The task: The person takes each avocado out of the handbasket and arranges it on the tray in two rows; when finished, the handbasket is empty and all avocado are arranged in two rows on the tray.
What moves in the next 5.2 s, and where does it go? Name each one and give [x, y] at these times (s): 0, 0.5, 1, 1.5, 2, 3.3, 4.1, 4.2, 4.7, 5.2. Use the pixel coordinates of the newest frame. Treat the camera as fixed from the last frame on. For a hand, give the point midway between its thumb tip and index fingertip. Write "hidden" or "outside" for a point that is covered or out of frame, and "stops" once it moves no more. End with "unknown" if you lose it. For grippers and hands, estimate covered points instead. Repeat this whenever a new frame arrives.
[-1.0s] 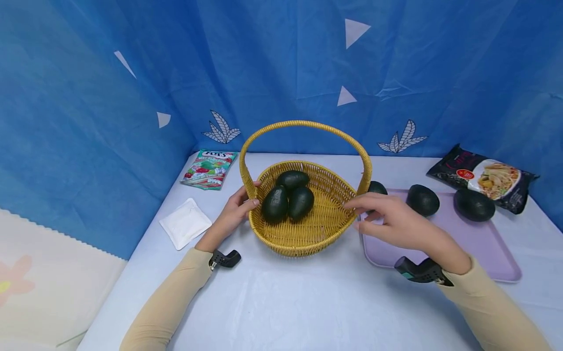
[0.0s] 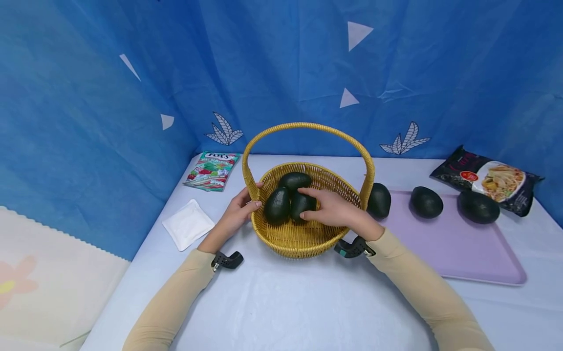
dark green avocado: [303, 205] [304, 214] [306, 215] [306, 216] [310, 213] [370, 230] [392, 236] [392, 237] [388, 238] [383, 239]
right hand: [299, 203] [297, 213] [299, 219] [298, 217] [304, 211] [368, 229] [392, 232] [392, 233] [384, 233] [378, 234]

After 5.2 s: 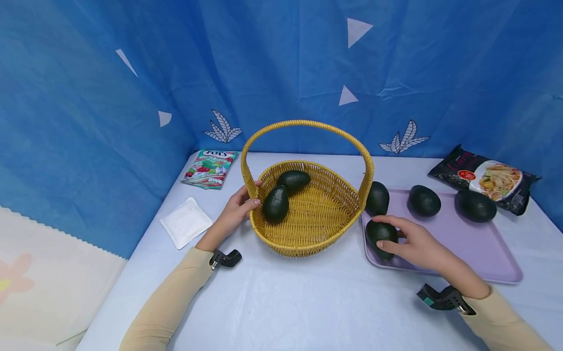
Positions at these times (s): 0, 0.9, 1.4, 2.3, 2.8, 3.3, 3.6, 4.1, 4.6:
dark green avocado: [275, 204] [275, 204] [275, 204] [275, 204] [275, 205] [279, 228] [280, 231] [282, 231] [291, 225]
right hand: [376, 233] [384, 227] [375, 216] [280, 206] [272, 209] [271, 226] [270, 233] [273, 237] [282, 227]

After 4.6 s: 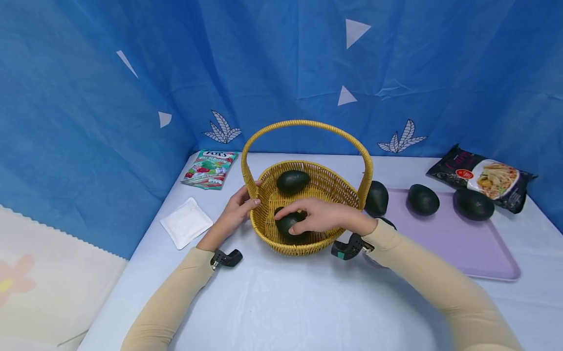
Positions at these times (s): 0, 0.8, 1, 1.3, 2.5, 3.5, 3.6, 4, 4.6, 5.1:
dark green avocado: [291, 224] [353, 216] [373, 223] [401, 225] [437, 239] [443, 250] stops
right hand: [282, 227] [347, 215] [370, 221] [402, 222] [431, 233] [438, 239] [438, 238] [439, 236] [443, 223] [381, 216]

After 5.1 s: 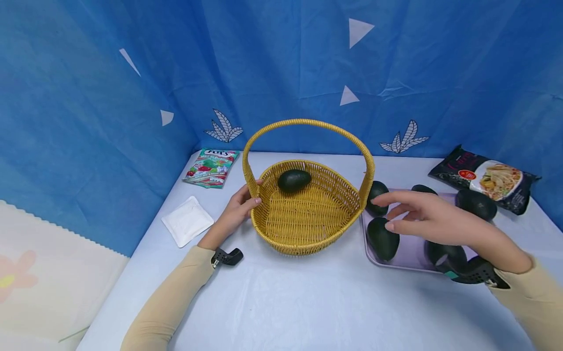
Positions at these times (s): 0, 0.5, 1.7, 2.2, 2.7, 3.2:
dark green avocado: [294, 180] [294, 180] [281, 185] [276, 194] [277, 194] [286, 201]
right hand: [382, 216] [312, 201] [277, 179] [266, 190] [266, 191] [274, 199]

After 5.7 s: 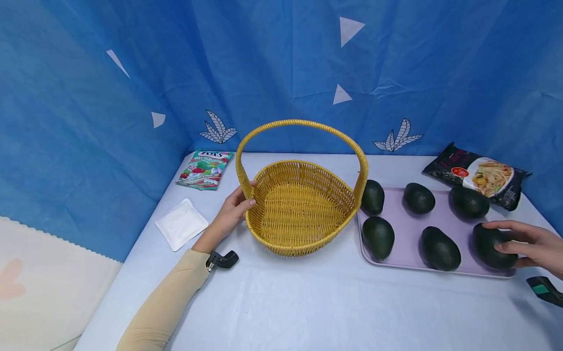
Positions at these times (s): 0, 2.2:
left hand: [254, 190] [234, 184]

